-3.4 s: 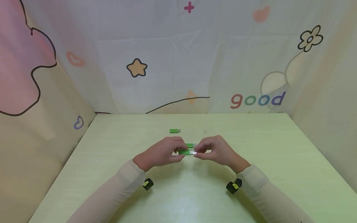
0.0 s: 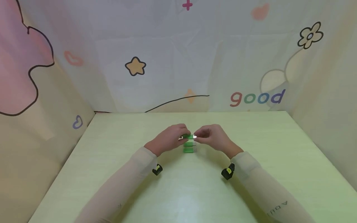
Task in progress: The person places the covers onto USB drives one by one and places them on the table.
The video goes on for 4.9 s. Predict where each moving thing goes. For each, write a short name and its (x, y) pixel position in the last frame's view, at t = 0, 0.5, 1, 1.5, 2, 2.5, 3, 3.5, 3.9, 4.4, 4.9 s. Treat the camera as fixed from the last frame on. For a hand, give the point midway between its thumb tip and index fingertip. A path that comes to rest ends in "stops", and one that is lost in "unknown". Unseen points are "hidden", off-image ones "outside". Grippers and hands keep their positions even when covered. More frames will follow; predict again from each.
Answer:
left hand: (189, 139) (189, 135) (188, 137) (187, 137) (187, 138) (186, 138) (182, 129) (176, 127) (174, 130) (174, 131) (172, 132)
right hand: (194, 137) (193, 135) (193, 137) (193, 137) (193, 137) (193, 137) (197, 130) (204, 129) (205, 129) (204, 130) (206, 132)

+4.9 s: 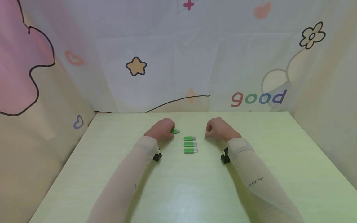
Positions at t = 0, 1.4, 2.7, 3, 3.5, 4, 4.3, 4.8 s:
green USB drive: (175, 131) (178, 138) (185, 150) (186, 150) (187, 150) stops
clear USB cap: (206, 132) (203, 139) (197, 150) stops
left hand: (173, 132) (178, 138) (183, 150) (184, 150) (185, 150) stops
right hand: (206, 133) (203, 139) (197, 149) stops

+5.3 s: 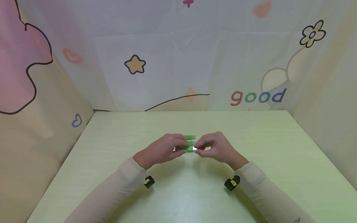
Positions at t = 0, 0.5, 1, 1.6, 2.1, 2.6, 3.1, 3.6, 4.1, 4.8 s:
green USB drive: (188, 148) (188, 148) (189, 141) (188, 128) (188, 129) (189, 131) stops
clear USB cap: (195, 148) (195, 148) (196, 141) (194, 128) (194, 129) (194, 131) stops
left hand: (187, 149) (188, 149) (189, 142) (187, 129) stops
right hand: (195, 148) (194, 148) (195, 141) (193, 128) (192, 129) stops

